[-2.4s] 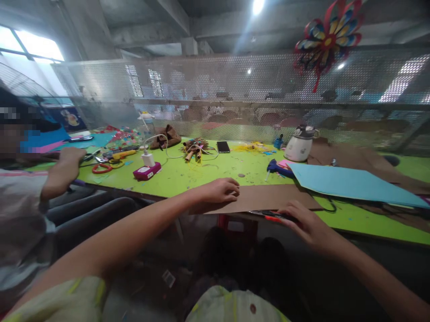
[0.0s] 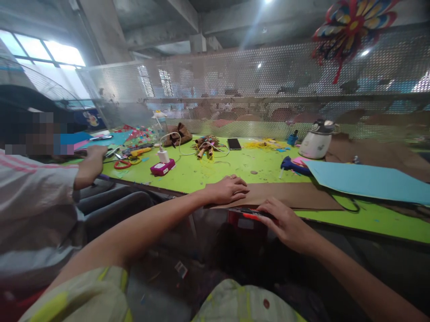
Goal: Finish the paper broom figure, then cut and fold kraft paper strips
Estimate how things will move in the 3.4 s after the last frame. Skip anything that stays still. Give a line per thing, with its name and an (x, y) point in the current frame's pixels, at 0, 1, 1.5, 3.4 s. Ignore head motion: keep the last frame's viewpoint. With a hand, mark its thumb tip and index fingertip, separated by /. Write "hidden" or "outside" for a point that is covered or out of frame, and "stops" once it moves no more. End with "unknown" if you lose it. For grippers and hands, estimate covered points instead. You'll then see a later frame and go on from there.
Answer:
red utility knife: (250, 216) (233, 217) (283, 229) (311, 164)
left hand: (246, 197)/(251, 192) (246, 197)/(250, 192) (246, 195)/(249, 188) (227, 173)/(222, 172)
right hand: (262, 217)/(257, 217) (241, 219)/(236, 217) (301, 234)/(287, 227) (315, 164)/(312, 167)

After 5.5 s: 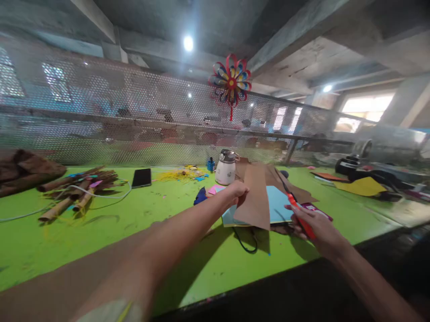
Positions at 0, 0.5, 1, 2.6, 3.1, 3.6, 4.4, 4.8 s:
red utility knife: (296, 207) (281, 189) (262, 183) hidden hidden hidden hidden hidden
stack of blue and yellow paper sheets: (274, 206) (274, 206) (274, 206) (260, 179) (284, 165) (223, 178) (186, 213) (196, 227)
right hand: (292, 208)/(286, 208) (276, 183)/(277, 188) (259, 172)/(262, 171) (283, 183)/(276, 183) (296, 156)/(295, 160) (239, 161)/(240, 163) (238, 174)/(228, 176) (229, 204)/(226, 199)

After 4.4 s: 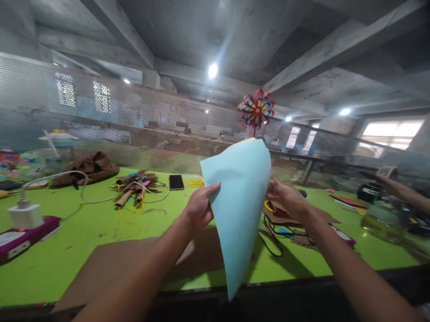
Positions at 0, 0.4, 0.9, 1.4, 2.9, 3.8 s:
stack of blue and yellow paper sheets: (241, 206) (249, 216) (245, 214) (232, 212) (239, 213) (218, 251)
left hand: (222, 186)/(228, 183) (215, 191)/(218, 186) (182, 214)/(189, 208) (187, 212)/(188, 202) (201, 212)/(203, 201) (193, 214)/(192, 213)
right hand: (275, 183)/(263, 185) (267, 206)/(261, 203) (253, 201)/(252, 201) (282, 210)/(279, 205) (268, 222)/(261, 208) (282, 248)/(269, 234)

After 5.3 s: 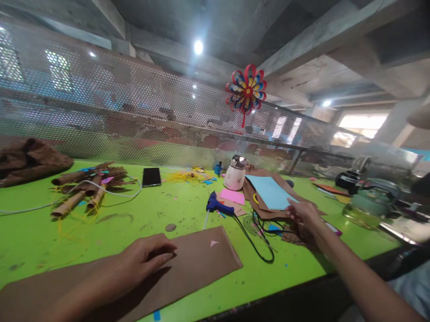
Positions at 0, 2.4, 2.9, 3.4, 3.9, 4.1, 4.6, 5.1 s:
long kraft paper strip: (158, 277) (158, 277) (158, 277) (158, 277) (158, 277) (165, 283) (176, 307) outside
scissors with yellow and red handles: hidden (268, 214) (271, 185) (262, 198) (268, 202) stops
left hand: (173, 255)/(178, 254) (170, 265)/(175, 267) (172, 261)/(176, 265) (173, 261)/(177, 263) (140, 278)/(142, 253) (140, 278)/(141, 253) (140, 281)/(133, 286) (121, 295)/(117, 294)
right hand: (284, 197)/(283, 203) (269, 211)/(265, 206) (271, 192)/(273, 185) (264, 197)/(264, 198) (219, 250)/(217, 233) (217, 253)/(218, 239) (249, 266)/(249, 255) (285, 267)/(286, 271)

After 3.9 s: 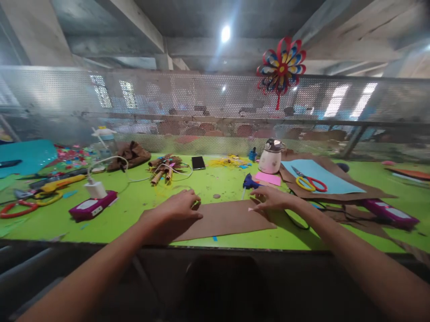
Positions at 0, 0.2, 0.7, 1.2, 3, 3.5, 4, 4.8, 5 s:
long kraft paper strip: (215, 219) (217, 221) (227, 225) (254, 242) (232, 271) (257, 277) (239, 237) (227, 227) (231, 222)
left hand: (201, 216)/(199, 205) (201, 217)/(199, 206) (203, 213)/(199, 215) (196, 213)/(194, 214) (193, 198)/(185, 200) (246, 197)/(244, 196) (232, 184)/(235, 187) (227, 183)/(231, 180) (229, 184)/(233, 183)
right hand: (253, 210)/(251, 200) (252, 212)/(253, 204) (277, 217)/(278, 213) (310, 219)/(312, 225) unknown

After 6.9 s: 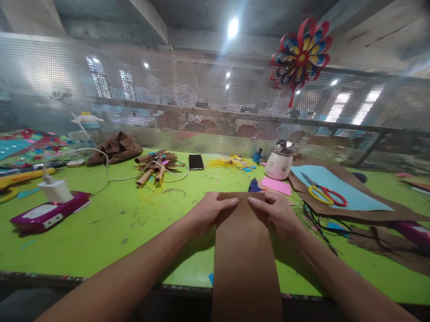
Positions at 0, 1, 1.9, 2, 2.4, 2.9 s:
long kraft paper strip: (245, 258) (242, 264) (249, 262) (251, 258) (253, 248) (194, 248)
left hand: (241, 203)/(246, 203) (241, 205)/(241, 201) (239, 201)/(240, 198) (240, 201)/(242, 197) (247, 204)/(251, 205) (242, 188)/(234, 198)
right hand: (251, 201)/(249, 202) (246, 205)/(246, 203) (253, 200)/(250, 199) (254, 198)/(251, 197) (261, 189)/(259, 189) (273, 205)/(275, 215)

